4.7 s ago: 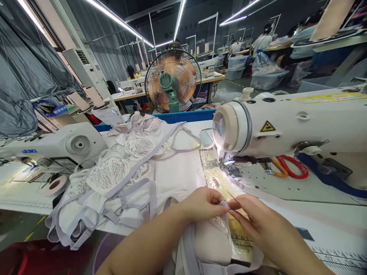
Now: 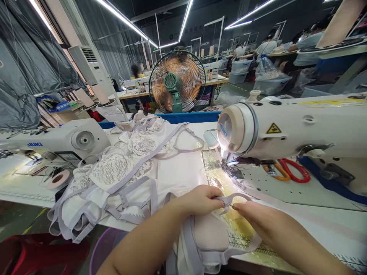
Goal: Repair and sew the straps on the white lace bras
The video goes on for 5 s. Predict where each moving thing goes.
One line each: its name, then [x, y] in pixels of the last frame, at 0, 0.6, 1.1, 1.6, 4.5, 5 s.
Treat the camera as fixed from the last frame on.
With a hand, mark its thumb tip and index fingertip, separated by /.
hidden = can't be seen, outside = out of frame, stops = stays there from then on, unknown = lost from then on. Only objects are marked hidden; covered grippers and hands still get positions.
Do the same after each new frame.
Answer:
white lace bra with lavender straps: [206, 235] [207, 237] [207, 242] [210, 249] [207, 242] [211, 241]
left hand: [224, 207]/[222, 208] [226, 209]/[222, 210] [209, 207]/[205, 181] [202, 211]/[201, 207] [229, 196]/[235, 202] [247, 210]/[248, 217]
right hand: [241, 212]/[237, 217] [236, 206]/[229, 195] unknown

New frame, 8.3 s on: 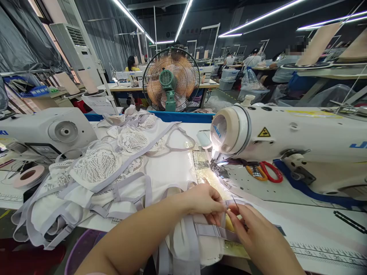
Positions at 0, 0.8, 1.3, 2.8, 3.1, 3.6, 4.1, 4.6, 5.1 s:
white lace bra with lavender straps: [200, 240] [195, 238] stops
wooden-handled awl: [243, 222] [270, 243] [309, 244] [251, 234] hidden hidden hidden hidden [280, 221]
left hand: [225, 213]/[222, 214] [222, 211]/[221, 214] [222, 215]/[219, 216] [221, 219]/[219, 219] [221, 219]/[217, 220] [222, 216]/[216, 217] [222, 218]/[219, 218] stops
right hand: [229, 213]/[229, 216] [248, 206]/[252, 220] [259, 223]/[252, 209] [226, 210]/[225, 220] [253, 211]/[250, 220] [230, 212]/[225, 215] [248, 201]/[254, 211] [230, 208]/[236, 220] [250, 209]/[252, 215]

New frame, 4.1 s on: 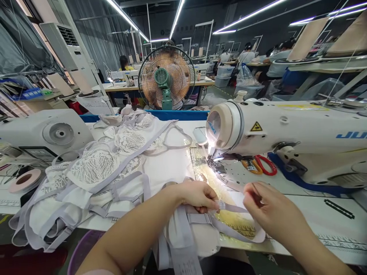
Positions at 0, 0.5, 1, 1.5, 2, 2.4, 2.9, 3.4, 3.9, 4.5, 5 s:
wooden-handled awl: hidden hidden [272, 211] [274, 208] hidden hidden hidden [247, 211] [248, 208] [253, 208] [257, 208]
left hand: [219, 211]/[216, 212] [221, 211]/[217, 211] [220, 211]/[219, 212] [220, 211]/[217, 211] [221, 210]/[216, 210] [220, 210]/[216, 210] [220, 210]/[218, 201] [221, 200]/[220, 203] [225, 202]/[219, 204] [220, 202]/[221, 206] [222, 203]/[220, 207]
right hand: [243, 194]/[249, 203] [226, 202]/[233, 213] [245, 202]/[247, 207] [254, 196]/[259, 204] [230, 201]/[233, 210] [229, 204]/[233, 210] [230, 208]/[227, 198] [228, 207]/[231, 213] [229, 204]/[233, 211] [226, 203]/[229, 212] [237, 202]/[242, 202]

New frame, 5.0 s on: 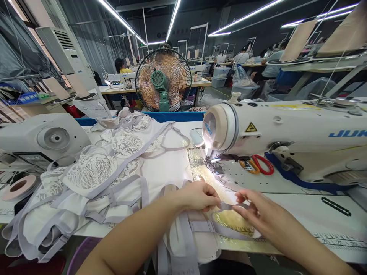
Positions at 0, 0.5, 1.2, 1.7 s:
wooden-handled awl: [255, 209] [286, 195] [304, 201] [304, 201]
left hand: [220, 205]/[219, 209] [219, 200]/[213, 202] [220, 200]/[221, 203] [225, 202]/[224, 201]
right hand: [235, 204]/[240, 204] [277, 187]/[274, 191] [235, 206]/[231, 210] [238, 211]/[232, 215]

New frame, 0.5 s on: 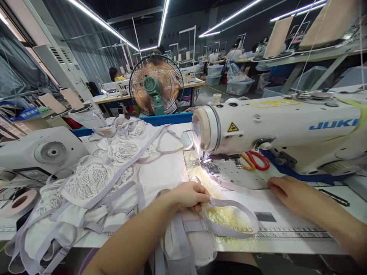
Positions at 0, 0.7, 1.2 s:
wooden-handled awl: [281, 191] [293, 197] [293, 197]
left hand: [213, 201]/[208, 203] [214, 202]/[215, 204] [218, 203]/[217, 202]
right hand: [272, 183]/[270, 187] [228, 206]/[225, 211] [231, 211]/[226, 216]

